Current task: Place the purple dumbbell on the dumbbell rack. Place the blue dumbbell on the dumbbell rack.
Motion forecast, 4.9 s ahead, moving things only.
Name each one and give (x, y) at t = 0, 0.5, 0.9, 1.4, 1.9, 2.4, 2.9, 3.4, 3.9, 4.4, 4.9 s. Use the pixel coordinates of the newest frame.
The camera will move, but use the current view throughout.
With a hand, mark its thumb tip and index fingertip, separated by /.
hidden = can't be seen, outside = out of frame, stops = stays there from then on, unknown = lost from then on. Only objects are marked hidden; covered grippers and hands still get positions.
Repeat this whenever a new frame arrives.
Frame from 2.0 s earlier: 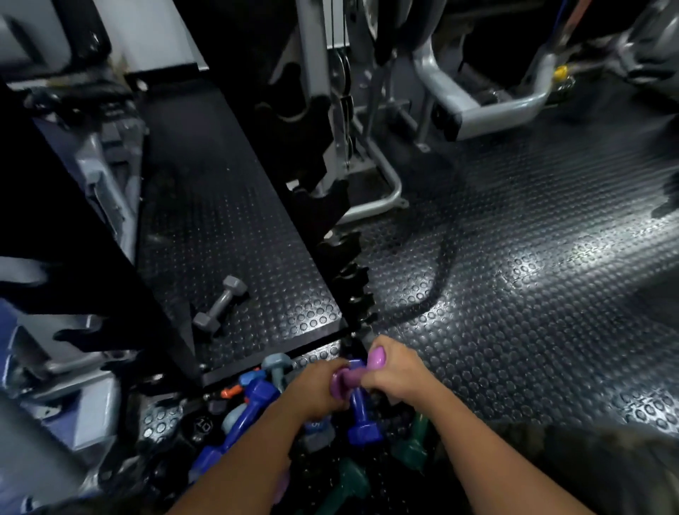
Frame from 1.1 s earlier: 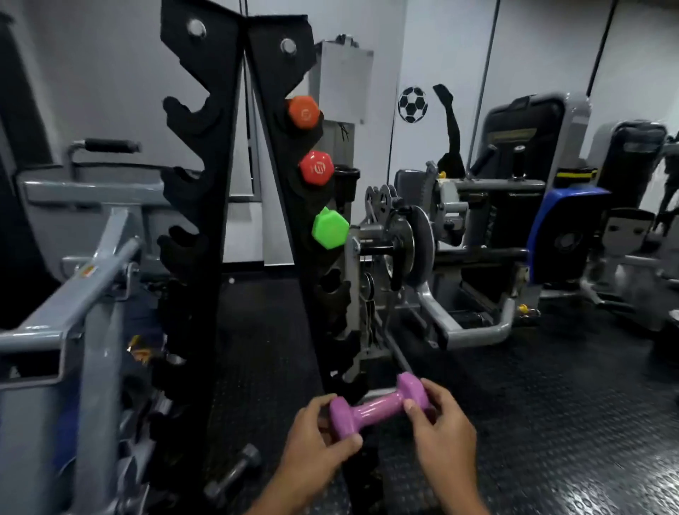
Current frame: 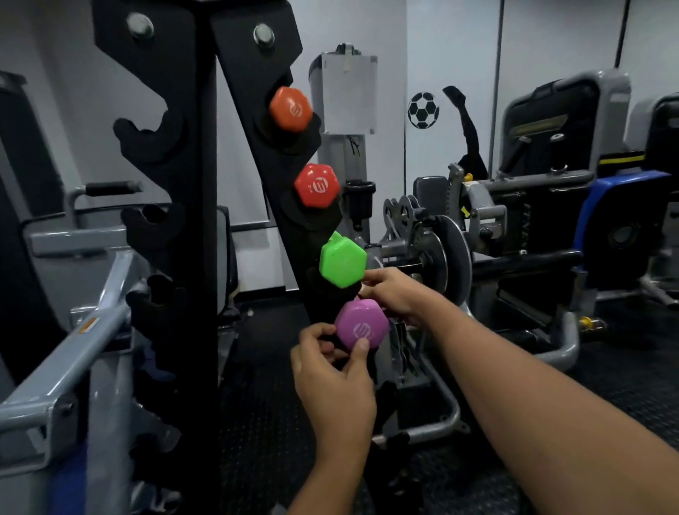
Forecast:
left hand: (365, 341)/(340, 330) (362, 367)/(333, 340) (369, 409)/(333, 370) (347, 455)/(313, 409) outside/(355, 480) outside outside outside outside outside outside
right hand: (365, 292)/(354, 284) (375, 296)/(369, 297) (373, 367)/(382, 333) (402, 403)/(409, 371) (419, 499)/(426, 458) outside outside outside outside outside outside

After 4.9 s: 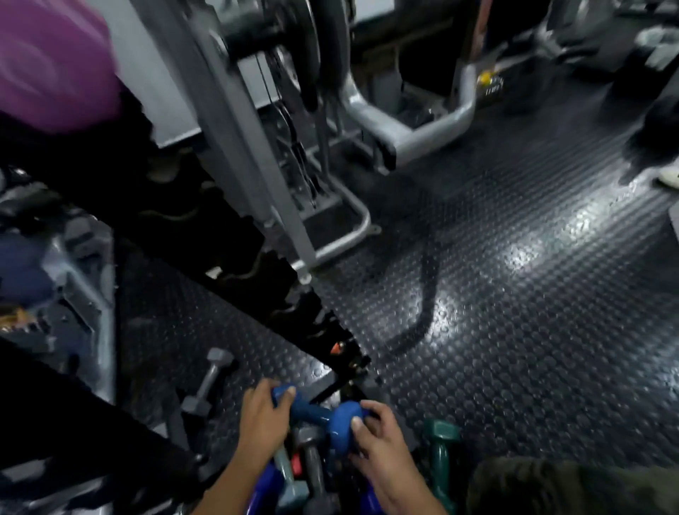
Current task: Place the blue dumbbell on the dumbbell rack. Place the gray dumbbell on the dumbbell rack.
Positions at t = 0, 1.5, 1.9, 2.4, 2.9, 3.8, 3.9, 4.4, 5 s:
medium blue dumbbell: (316, 415) (181, 198) (182, 204) (185, 211) stops
left hand: (292, 393)/(283, 394) (262, 260)/(127, 182) (229, 270)/(129, 204) (233, 311)/(193, 254) (265, 434)/(236, 377) (240, 506)/(243, 441) (242, 508)/(245, 443) (275, 497)/(276, 445) (276, 444)/(270, 419)
right hand: (348, 427)/(353, 415) (186, 125)/(164, 122) (173, 158)/(157, 154) (251, 243)/(252, 219) (289, 393)/(299, 351) outside/(295, 477) outside/(298, 478) outside/(337, 492) (294, 509)/(299, 478)

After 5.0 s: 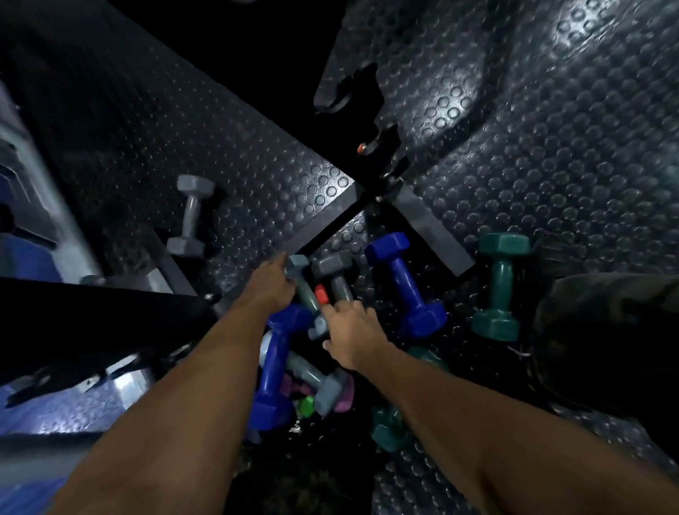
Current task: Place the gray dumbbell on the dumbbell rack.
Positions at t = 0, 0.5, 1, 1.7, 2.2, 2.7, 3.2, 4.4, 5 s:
pale gray-blue dumbbell: (308, 296) (319, 296) (299, 290) (265, 283) hidden hidden hidden hidden hidden
left hand: (293, 280)/(280, 253) (307, 268)/(297, 256) (275, 250)/(269, 244) (155, 236)/(119, 245) unknown
right hand: (328, 341)/(328, 311) (330, 337)/(332, 316) (326, 339)/(319, 299) unknown

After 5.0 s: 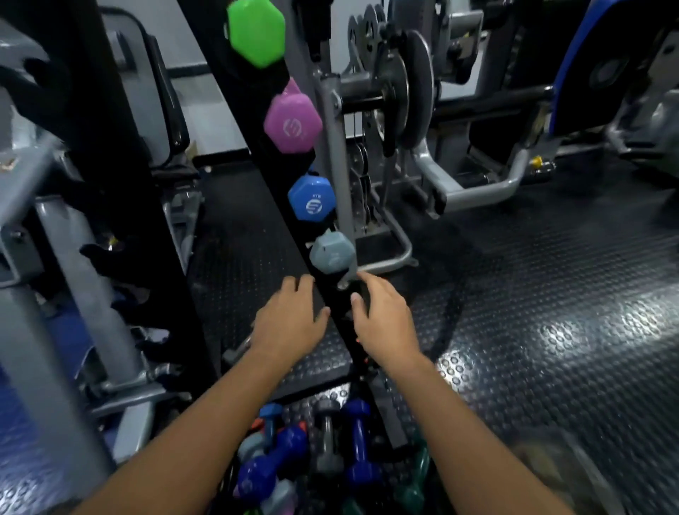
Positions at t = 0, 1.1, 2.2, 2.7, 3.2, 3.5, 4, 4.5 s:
dark gray dumbbell: (328, 435) (328, 435) (329, 436) (328, 408) (338, 356) (353, 316) (359, 272) (352, 265)
left hand: (328, 306)/(309, 279) (313, 408)/(311, 386) (327, 414)/(335, 402) (317, 396)/(319, 384) (316, 337)/(307, 353) (318, 314)/(318, 321) (342, 285)/(325, 299) (348, 287)/(338, 296)
right hand: (356, 292)/(359, 271) (341, 447)/(347, 422) (327, 475)/(340, 462) (346, 445)/(347, 424) (375, 328)/(383, 338) (384, 296)/(393, 279) (376, 233)/(375, 233) (363, 225)/(355, 221)

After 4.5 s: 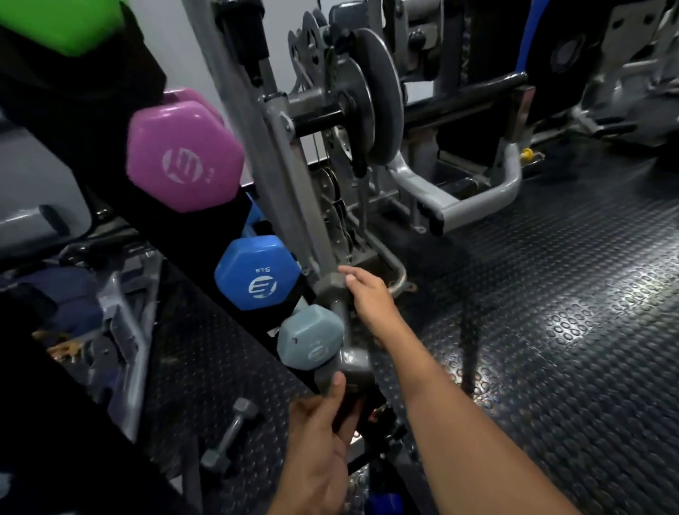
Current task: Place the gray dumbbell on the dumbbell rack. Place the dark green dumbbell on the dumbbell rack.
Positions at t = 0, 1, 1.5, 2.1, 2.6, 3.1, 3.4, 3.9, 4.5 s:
dark gray dumbbell: (343, 334) (341, 372) (338, 366) stops
dark green dumbbell: outside outside outside outside outside outside outside outside (422, 411)
left hand: (343, 381)/(331, 393) (330, 384)/(318, 413) (332, 511)/(309, 491) outside outside outside outside outside (449, 441)/(424, 446)
right hand: (348, 275)/(336, 269) (347, 327)/(344, 320) (380, 467)/(383, 407) outside outside/(462, 506) outside/(495, 503) outside outside (410, 383)/(416, 357)

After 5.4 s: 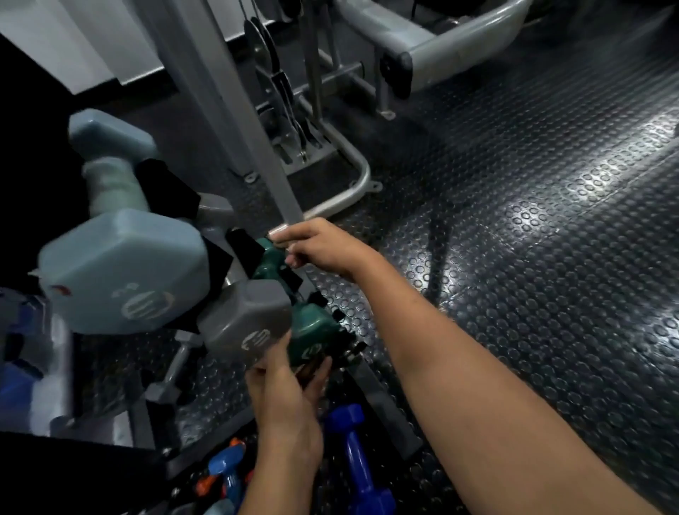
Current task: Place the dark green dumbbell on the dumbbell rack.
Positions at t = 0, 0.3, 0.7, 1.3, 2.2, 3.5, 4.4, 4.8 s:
small orange dumbbell: (325, 336) (325, 336) (325, 336) (325, 333) (346, 322) outside hidden hidden
left hand: (283, 325)/(281, 330) (271, 346)/(289, 341) (294, 368)/(323, 379) (323, 337)/(342, 358) (347, 355)/(337, 372) (275, 491)/(271, 404) unknown
right hand: (300, 252)/(279, 245) (314, 258)/(302, 250) (366, 273)/(357, 268) (330, 322)/(335, 325) (360, 334)/(344, 321) outside/(390, 487) unknown

